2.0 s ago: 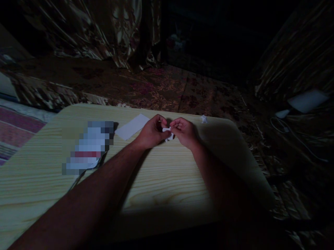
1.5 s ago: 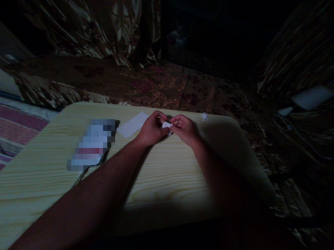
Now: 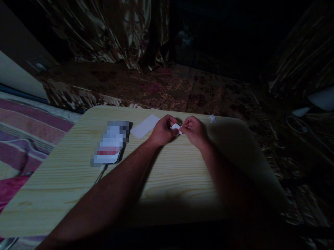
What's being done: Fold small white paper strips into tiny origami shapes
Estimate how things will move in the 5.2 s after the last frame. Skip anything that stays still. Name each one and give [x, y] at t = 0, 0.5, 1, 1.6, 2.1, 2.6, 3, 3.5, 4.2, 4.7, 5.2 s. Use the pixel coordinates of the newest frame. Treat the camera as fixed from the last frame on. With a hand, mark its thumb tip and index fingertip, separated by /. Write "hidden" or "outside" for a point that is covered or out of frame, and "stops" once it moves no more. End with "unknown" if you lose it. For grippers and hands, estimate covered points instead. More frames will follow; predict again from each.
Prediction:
small folded white paper piece: [176, 128] [176, 129] [176, 126] [175, 127] [174, 126] [174, 126] [174, 125] [178, 124] [176, 121] [180, 119] [175, 123]
left hand: [179, 132]/[176, 123] [179, 132]/[174, 123] [180, 129]/[176, 121] [178, 129]/[172, 122] [177, 128]/[171, 121] [177, 129]/[170, 122] [178, 128]/[172, 122] [176, 123]/[174, 124] [175, 123]/[174, 123] [175, 129]/[181, 122] [175, 125]/[172, 113]
right hand: [181, 128]/[185, 124] [180, 128]/[182, 125] [180, 126]/[181, 121] [179, 127]/[184, 123] [179, 127]/[183, 123] [178, 127]/[183, 125] [178, 127]/[184, 124] [181, 123]/[184, 122] [177, 125]/[177, 124] [177, 124]/[181, 121] [179, 125]/[180, 126]

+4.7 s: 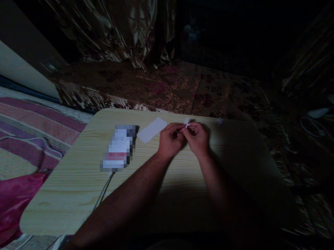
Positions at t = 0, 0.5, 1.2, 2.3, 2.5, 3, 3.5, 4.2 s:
small folded white paper piece: [186, 124] [181, 127] [182, 131] stops
left hand: [182, 134]/[187, 127] [181, 129]/[179, 118] [181, 129]/[182, 127] stops

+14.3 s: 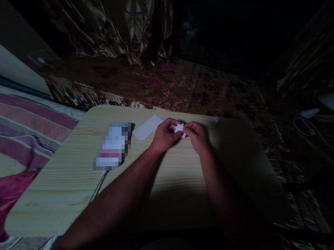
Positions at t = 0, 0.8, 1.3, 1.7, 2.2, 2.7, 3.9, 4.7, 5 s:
left hand: [184, 133]/[180, 125] [185, 135]/[181, 124] [185, 132]/[181, 125] [183, 130]/[179, 123] stops

